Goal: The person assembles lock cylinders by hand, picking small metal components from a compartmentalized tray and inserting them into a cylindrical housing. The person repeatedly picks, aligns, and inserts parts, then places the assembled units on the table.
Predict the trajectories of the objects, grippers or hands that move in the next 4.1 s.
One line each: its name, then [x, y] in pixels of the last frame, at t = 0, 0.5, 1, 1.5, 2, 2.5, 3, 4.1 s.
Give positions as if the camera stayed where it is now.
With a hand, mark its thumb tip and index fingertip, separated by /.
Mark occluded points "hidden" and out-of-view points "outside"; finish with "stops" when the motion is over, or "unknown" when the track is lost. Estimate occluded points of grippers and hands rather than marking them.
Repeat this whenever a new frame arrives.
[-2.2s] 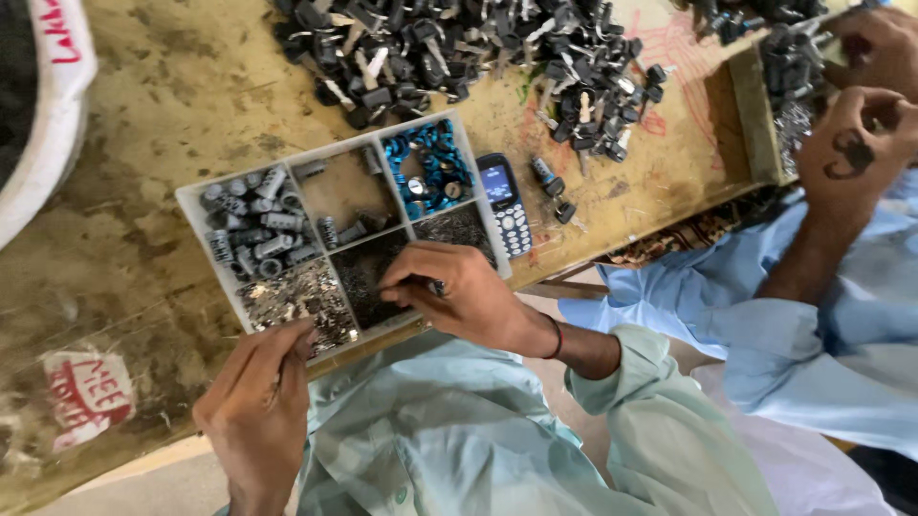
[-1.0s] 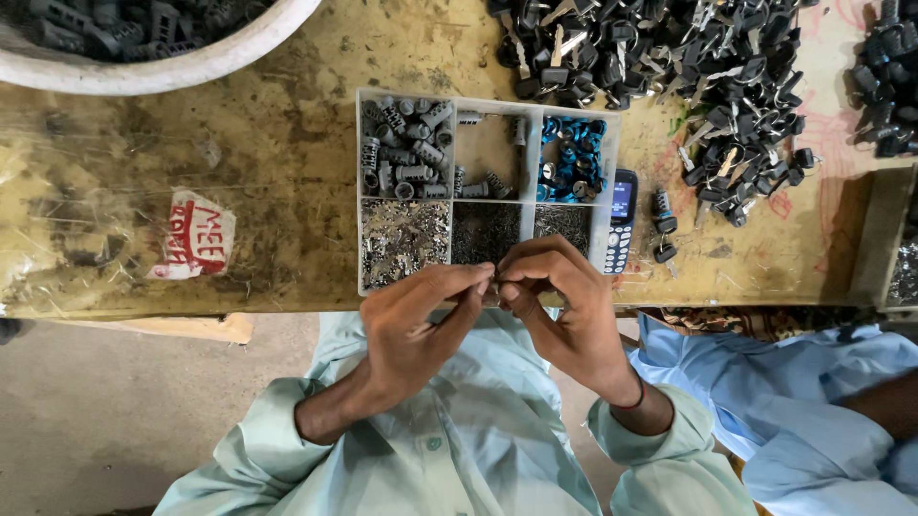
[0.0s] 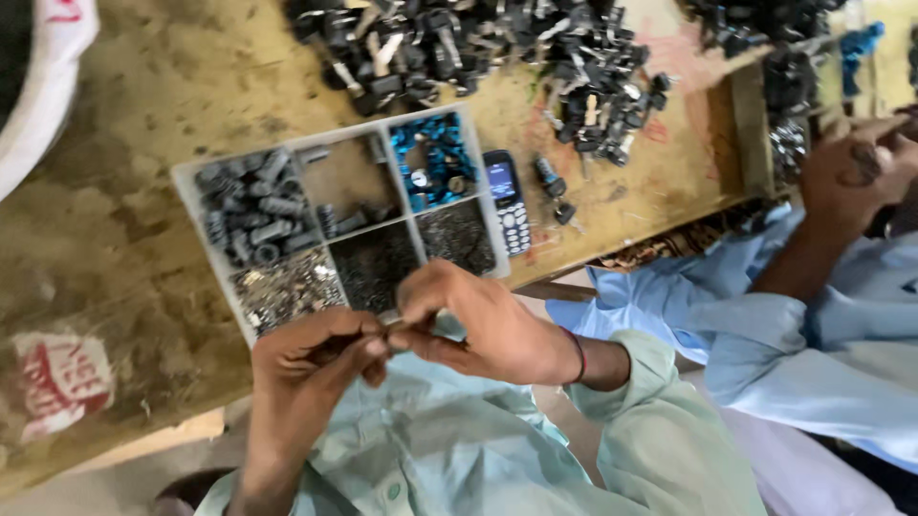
grey slotted lock cylinder: [351, 222] [351, 222] [351, 222] [351, 222] [351, 222] [364, 209] [419, 298] [397, 315]
left hand: [378, 343]/[380, 336] [386, 329]/[384, 317] [412, 319]/[410, 305] [420, 328]/[422, 315] [416, 340]/[412, 326] [387, 324]/[389, 324] [404, 323]/[403, 321] [408, 330]/[396, 315]
right hand: [399, 348]/[408, 307] [461, 260]/[462, 245] [471, 256]/[470, 242] [446, 329]/[445, 312] [442, 332]/[427, 320] [390, 196]/[383, 178] [433, 307]/[411, 283] [457, 266]/[429, 253]

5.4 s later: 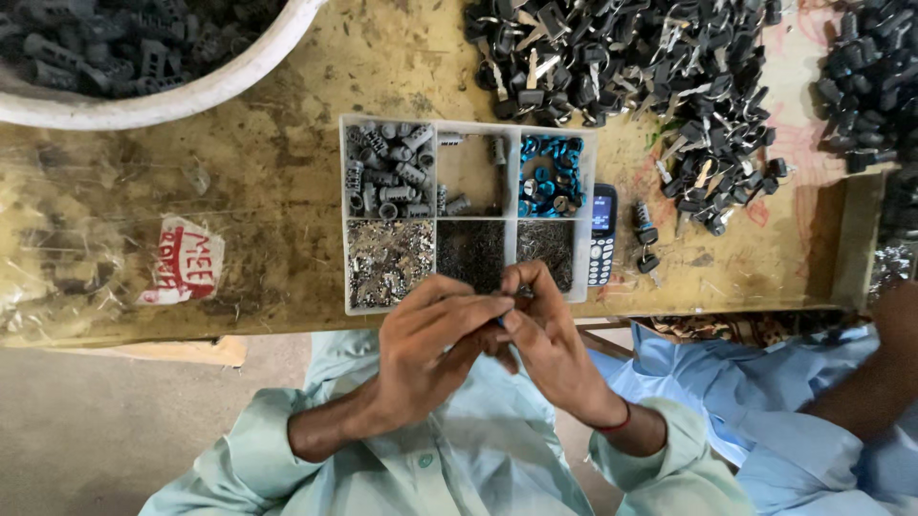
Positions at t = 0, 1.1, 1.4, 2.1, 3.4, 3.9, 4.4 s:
black key pair with attached lock cylinder: [647, 235] [511, 283] [504, 288] hidden hidden hidden hidden
left hand: [495, 332]/[500, 301] [487, 324]/[492, 298] [494, 322]/[495, 299] [406, 288]/[401, 281] [474, 302]/[478, 284] [466, 306]/[474, 289] [468, 311]/[467, 295]
right hand: [502, 311]/[504, 288] [517, 307]/[557, 284] [485, 354]/[517, 286] [478, 289]/[489, 277] [505, 292]/[490, 302] [494, 292]/[489, 292] [491, 304]/[500, 286]

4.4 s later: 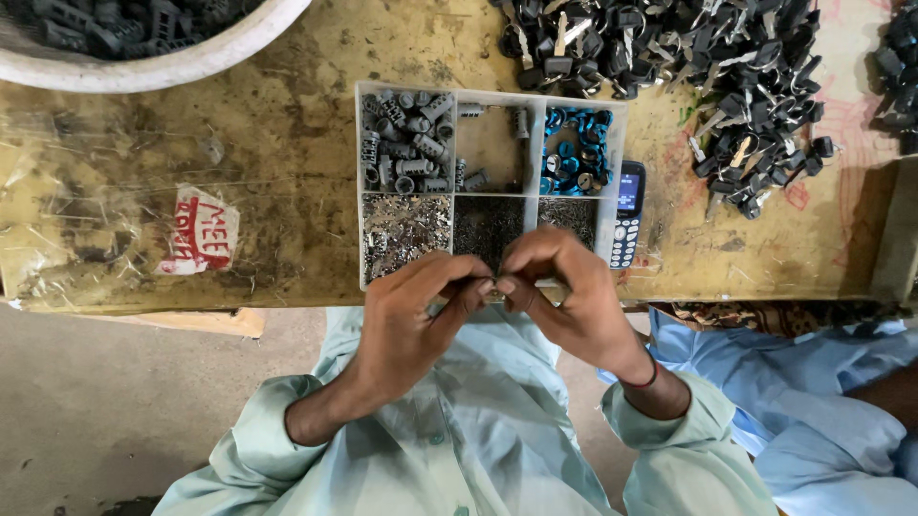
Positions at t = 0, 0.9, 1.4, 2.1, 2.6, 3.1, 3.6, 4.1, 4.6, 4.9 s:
grey slotted lock cylinder: [475, 181] [475, 181] [475, 181] [475, 181] [480, 179] [512, 260] [498, 288] [503, 282] [503, 293] [502, 285]
left hand: [484, 288]/[484, 272] [500, 281]/[502, 273] [496, 294]/[497, 279] [493, 301]/[496, 298] [481, 293]/[486, 293] [477, 292]/[483, 294] [489, 299]/[480, 299] [496, 299]/[488, 276] [495, 311]/[507, 296] [490, 299]/[500, 292]
right hand: [508, 282]/[518, 264] [521, 284]/[533, 267] [516, 304]/[521, 289] [520, 302]/[511, 297] [498, 172]/[514, 169] [513, 287]/[519, 232] [517, 292]/[503, 271] [503, 290]/[500, 259] [570, 168]/[575, 142] [593, 168]/[611, 160]

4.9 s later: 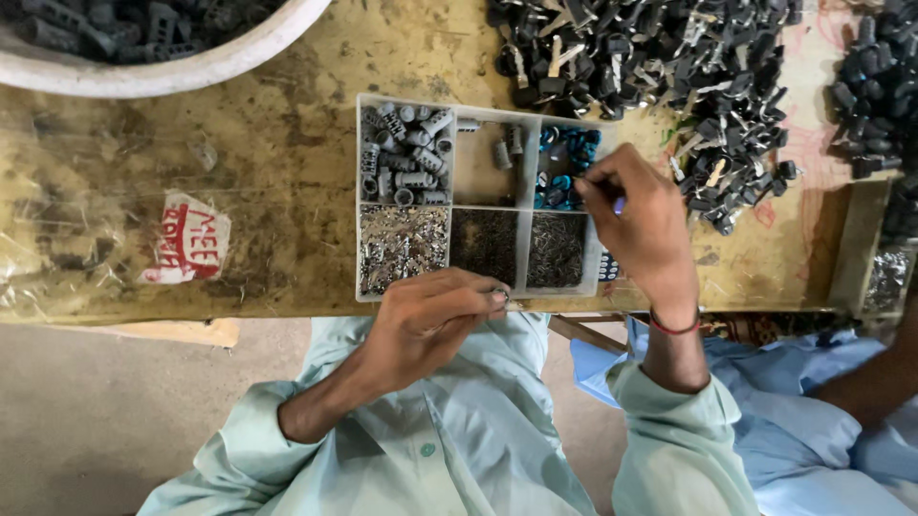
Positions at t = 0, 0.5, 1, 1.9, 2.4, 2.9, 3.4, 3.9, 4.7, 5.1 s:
black key pair on a ring: hidden hidden hidden hidden [707, 204] [552, 303] [697, 261] [653, 232] stops
grey slotted lock cylinder: [498, 297] [493, 289] [504, 289] [499, 313] [499, 309] [499, 306] [684, 247] [648, 200] stops
blue lock cap: hidden hidden [523, 291] [505, 317] [507, 311] [505, 309] [693, 246] [651, 214] stops
left hand: [483, 311]/[494, 304] [480, 304]/[489, 293] [481, 316]/[496, 300] [496, 330]/[502, 290] [497, 319]/[505, 294] [493, 315]/[501, 287] [483, 316]/[492, 266] [412, 281]/[412, 271] [481, 276]/[487, 265] [487, 281]/[493, 266]
right hand: [580, 185]/[597, 178] [558, 166]/[562, 146] [541, 289]/[532, 265] [501, 320]/[509, 284] [685, 195]/[691, 190] [544, 303]/[548, 279] [650, 264]/[676, 226] [486, 276]/[482, 254] [515, 275]/[507, 278] [513, 279]/[496, 286]

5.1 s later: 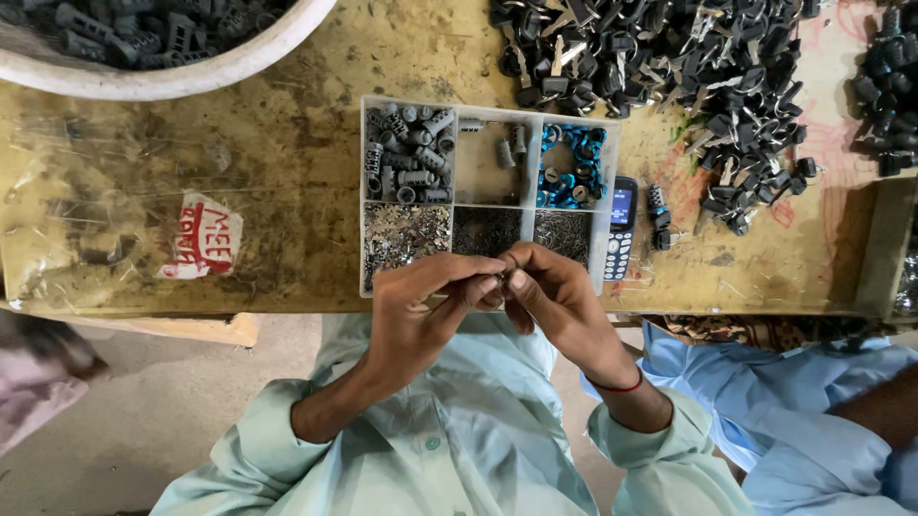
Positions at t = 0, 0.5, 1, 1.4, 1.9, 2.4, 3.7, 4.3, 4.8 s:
grey slotted lock cylinder: [506, 152] [506, 152] [506, 152] [506, 152] [506, 152] [506, 152] [506, 152] [517, 166] [541, 275]
left hand: [488, 279]/[494, 263] [482, 285]/[490, 272] [480, 284]/[481, 264] [484, 293]/[489, 280] [492, 274]/[494, 263] [499, 283]/[501, 270] [490, 303]/[492, 298] [475, 276]/[479, 275] [508, 303]/[513, 300]
right hand: [515, 276]/[499, 284] [512, 275]/[500, 274] [506, 283]/[510, 276] [505, 289]/[510, 255] [572, 263]/[578, 250] [563, 258]/[567, 244] [513, 303]/[506, 293] [513, 180]/[514, 155] [552, 276]/[534, 259]

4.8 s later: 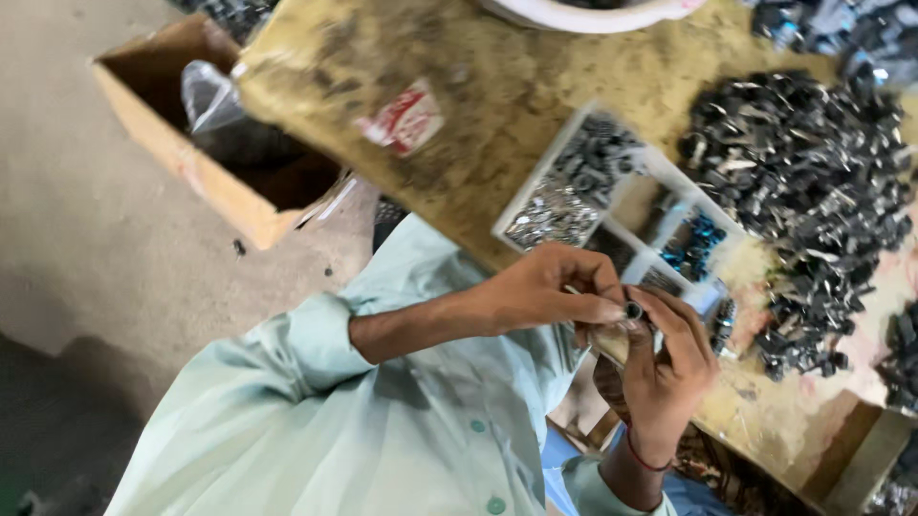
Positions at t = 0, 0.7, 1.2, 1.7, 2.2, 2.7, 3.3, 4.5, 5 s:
black key pair on a ring: [719, 335] [719, 335] [719, 335] [719, 335] [719, 335] [719, 335] [719, 335] [719, 335] [709, 355]
grey slotted lock cylinder: [726, 310] [726, 310] [726, 310] [726, 310] [726, 310] [726, 310] [726, 310] [726, 310] [712, 323]
grey slotted lock cylinder: [633, 311] [575, 346] [588, 324] [577, 294] [589, 292] [602, 290] [612, 287] [634, 307] [630, 312]
blue lock cap: hidden hidden hidden hidden hidden hidden [668, 301] [632, 316] [628, 321]
left hand: [611, 310]/[610, 313] [556, 341]/[548, 346] [555, 329]/[564, 306] [558, 297]/[578, 282] [562, 299]/[592, 292] [564, 298]/[605, 288] [566, 296]/[612, 287] [608, 321]/[653, 300] [612, 327]/[644, 305]
right hand: [636, 319]/[640, 293] [597, 348]/[581, 328] [577, 351]/[613, 327] [602, 235]/[605, 219] [704, 257]/[712, 239] [667, 254]/[676, 249] [661, 313]/[666, 286] [705, 374]/[734, 360] [685, 361]/[718, 359]

